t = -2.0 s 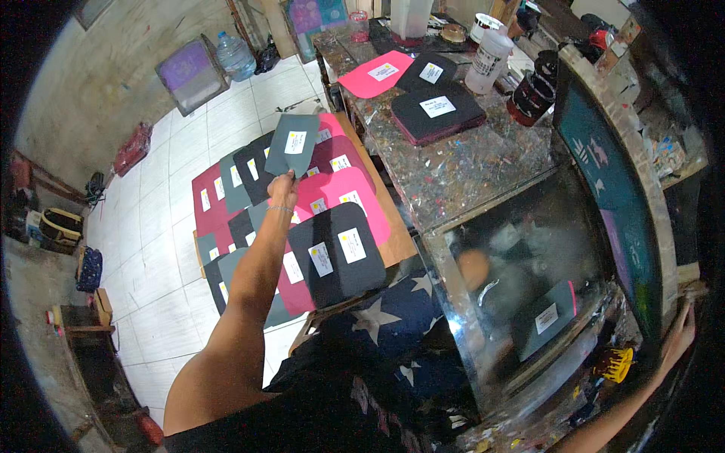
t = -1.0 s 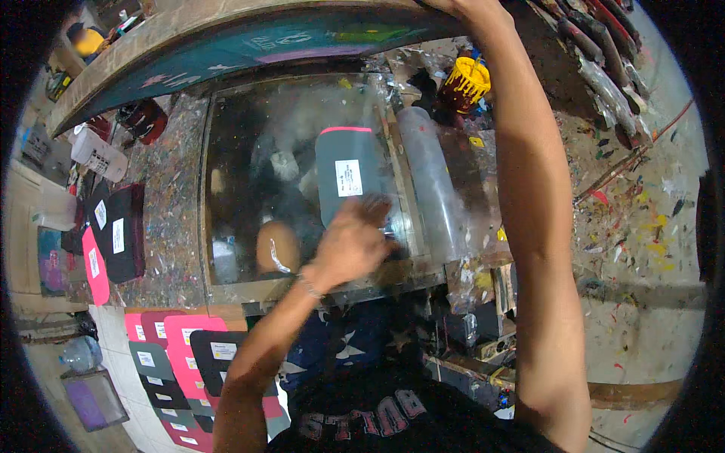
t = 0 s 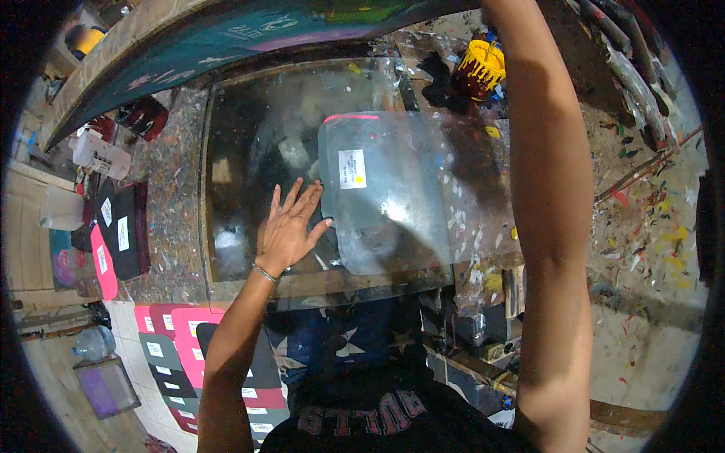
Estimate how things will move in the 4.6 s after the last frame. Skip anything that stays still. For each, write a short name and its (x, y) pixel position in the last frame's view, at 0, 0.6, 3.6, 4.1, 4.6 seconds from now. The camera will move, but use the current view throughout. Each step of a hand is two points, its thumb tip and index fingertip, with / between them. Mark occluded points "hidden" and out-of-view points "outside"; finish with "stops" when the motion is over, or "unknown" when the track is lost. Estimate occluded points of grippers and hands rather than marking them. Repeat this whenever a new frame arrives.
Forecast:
clear plastic sheet: (387, 193) (387, 193) (387, 193) (387, 193) (414, 188)
left hand: (329, 223)/(319, 186) (331, 223)/(319, 185) (286, 303)/(285, 295) (303, 238)/(300, 212) (397, 212)/(388, 191)

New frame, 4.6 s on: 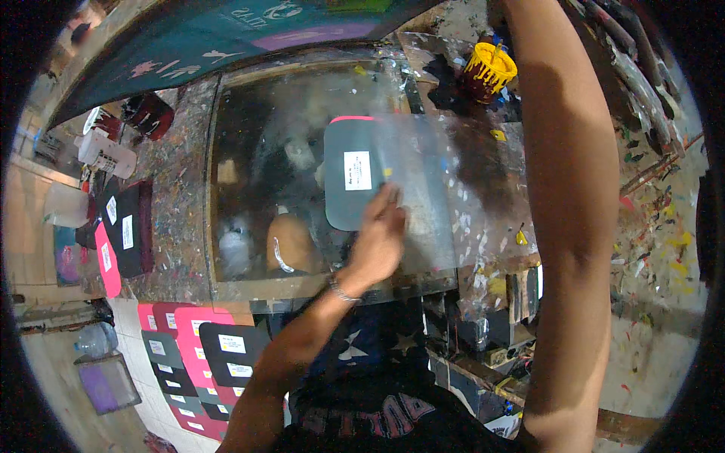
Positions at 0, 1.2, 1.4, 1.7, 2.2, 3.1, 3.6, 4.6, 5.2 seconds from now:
wooden screen printing frame: (232, 34) (277, 155) (277, 155) (277, 155) (277, 155) (277, 155) (277, 155) (242, 102) (249, 52)
small squeegee: hidden (362, 194) (365, 156) (363, 138) (352, 144) (368, 160) (361, 157) (364, 28) hidden
clear plastic sheet: (419, 190) (423, 148) (423, 148) (423, 148) (423, 148) (423, 148) (423, 148) (415, 193) (455, 183)
grey fabric piece with label: (356, 171) (356, 171) (356, 171) (356, 171) (356, 171) (356, 171) (356, 171) (356, 171) (337, 230)
left hand: (402, 215)/(393, 193) (308, 255)/(287, 236) (309, 255)/(288, 236) (310, 255)/(289, 237) (310, 255)/(289, 236) (309, 255)/(288, 236) (309, 256)/(287, 236) (419, 254)/(397, 216) (356, 321)/(342, 285)
right hand: outside (376, 199)/(372, 184) (376, 158)/(373, 149) (372, 144)/(369, 132) (359, 146)/(358, 136) (363, 157)/(380, 155) (370, 161)/(369, 153) (341, 48)/(407, 47) outside

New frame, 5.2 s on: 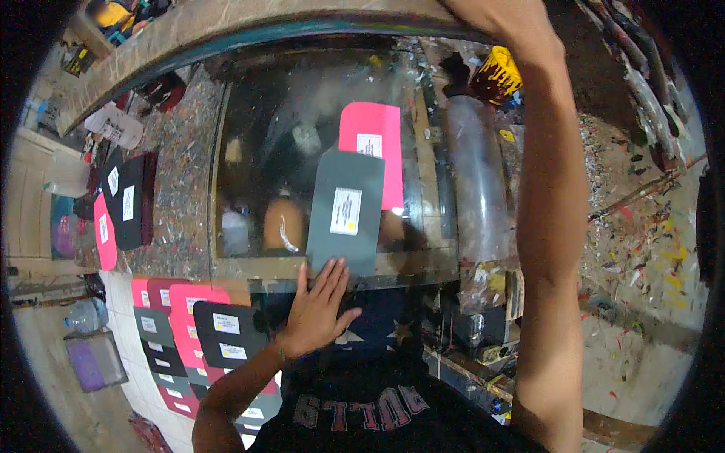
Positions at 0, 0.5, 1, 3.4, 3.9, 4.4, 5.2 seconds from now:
wooden screen printing frame: (283, 23) (281, 30) hidden hidden hidden (261, 14) (296, 132)
clear plastic sheet: (476, 181) (476, 181) (476, 181) (476, 181) (476, 181) (429, 182) (454, 151)
grey fabric piece with label: (346, 212) (312, 272) (180, 295) hidden hidden hidden hidden
left hand: (356, 305)/(345, 268) (332, 214)/(329, 197) (182, 315)/(177, 306) (345, 209)/(344, 170) (345, 210)/(343, 170) (417, 208)/(414, 183) (319, 233)/(301, 211)

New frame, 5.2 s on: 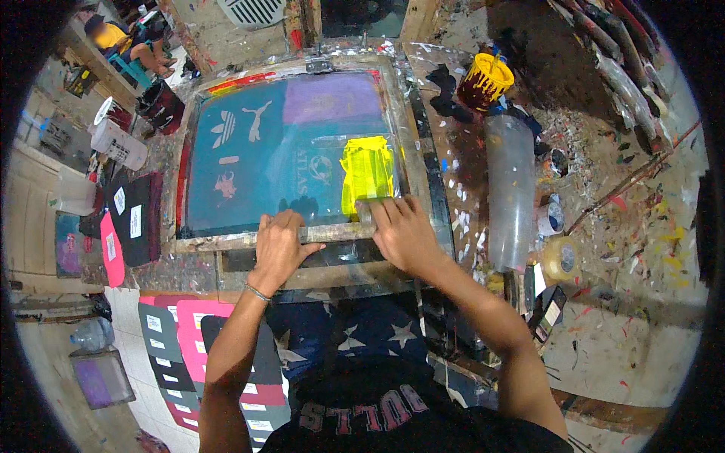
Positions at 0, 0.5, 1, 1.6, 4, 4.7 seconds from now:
wooden screen printing frame: (291, 153) (286, 150) (286, 150) (286, 150) hidden (291, 26)
small squeegee: (372, 208) (372, 208) (372, 137) (370, 204) hidden hidden
pink fabric piece with label: hidden hidden hidden hidden (166, 324) (150, 307)
left hand: (318, 247)/(300, 227) (322, 250)/(299, 230) (321, 250)/(299, 230) (321, 242)/(300, 222) (185, 347)/(185, 346) (190, 282)/(191, 280)
right hand: (376, 228)/(375, 203) (384, 204)/(379, 194) (371, 146)/(373, 132) (381, 208)/(383, 198) unknown

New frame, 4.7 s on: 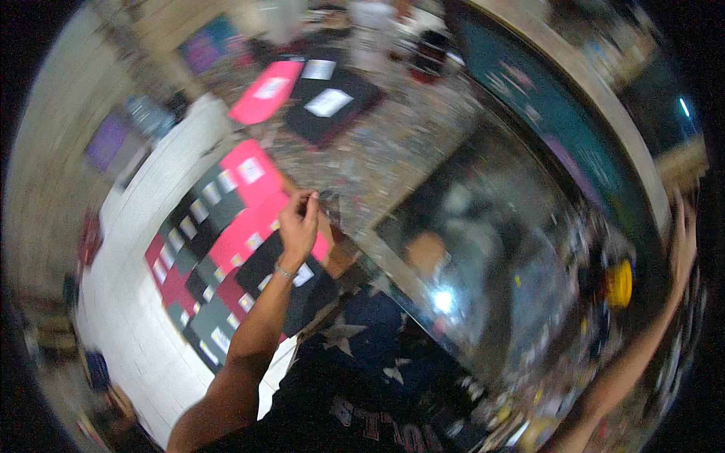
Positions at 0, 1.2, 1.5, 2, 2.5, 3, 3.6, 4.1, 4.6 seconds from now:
wooden screen printing frame: (566, 125) (564, 119) (570, 118) (561, 121) (580, 146) (570, 138) (569, 131) (568, 125) (567, 125)
black fabric piece with label: (330, 103) (322, 99) (322, 99) (414, 262) (411, 264) (413, 264) (405, 261) (483, 273) (506, 259)
stack of maroon fabric pieces: hidden hidden hidden (452, 272) (439, 281) (442, 277) (435, 270) (435, 296) (465, 273)
left hand: (315, 197)/(315, 196) (323, 123)/(318, 114) (327, 123)/(322, 122) (420, 303)/(421, 291) (350, 262)/(348, 271) (400, 256)/(370, 250) (377, 250)/(367, 249) (463, 269)/(452, 269) (492, 252)/(482, 248)
right hand: (679, 197)/(679, 188) (677, 175)/(673, 180) (675, 169)/(672, 182) (676, 176)/(674, 180) (678, 176)/(675, 199) (678, 183)/(675, 219) (672, 187)/(667, 213) (670, 190)/(664, 218) (673, 182)/(670, 204)

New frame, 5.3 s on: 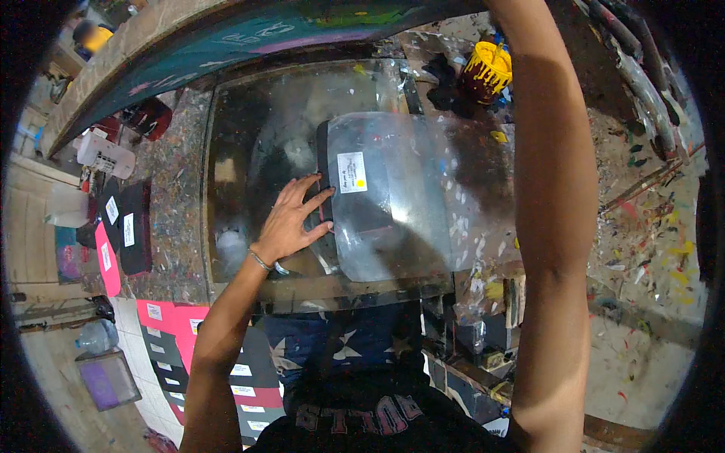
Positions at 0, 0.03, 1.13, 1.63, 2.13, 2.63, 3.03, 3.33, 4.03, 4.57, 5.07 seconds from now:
wooden screen printing frame: (227, 40) (229, 37) (235, 34) (226, 39) (276, 136) (278, 148) (278, 149) (278, 149) (270, 152) (243, 87) (240, 71)
small squeegee: hidden hidden hidden hidden (368, 196) (369, 212) (368, 196) (361, 162) (363, 212) (382, 9) hidden
clear plastic sheet: (391, 197) (391, 197) (391, 197) (434, 188) (423, 159) (423, 159) (423, 159) (423, 159) (423, 159) (442, 181) (470, 208)
black fabric piece with label: (352, 172) (354, 171) (357, 167) (356, 170) (356, 170) (356, 170) (356, 170) (356, 170) (356, 170) (356, 170) (344, 238)
left hand: (330, 223)/(332, 190) (331, 224)/(332, 190) (337, 225)/(333, 182) (428, 217)/(425, 191) (291, 241)/(274, 208) (307, 255)/(287, 235) (309, 252)/(290, 233) (309, 253)/(290, 234) (303, 252)/(287, 231) (447, 258)/(439, 218) (360, 310)/(350, 281)
right hand: outside outside outside outside (355, 219)/(375, 185) (380, 249)/(372, 217) (380, 201)/(376, 185) (375, 161)/(368, 152) (377, 227)/(376, 205) (344, 20)/(420, 35) outside/(418, 11)

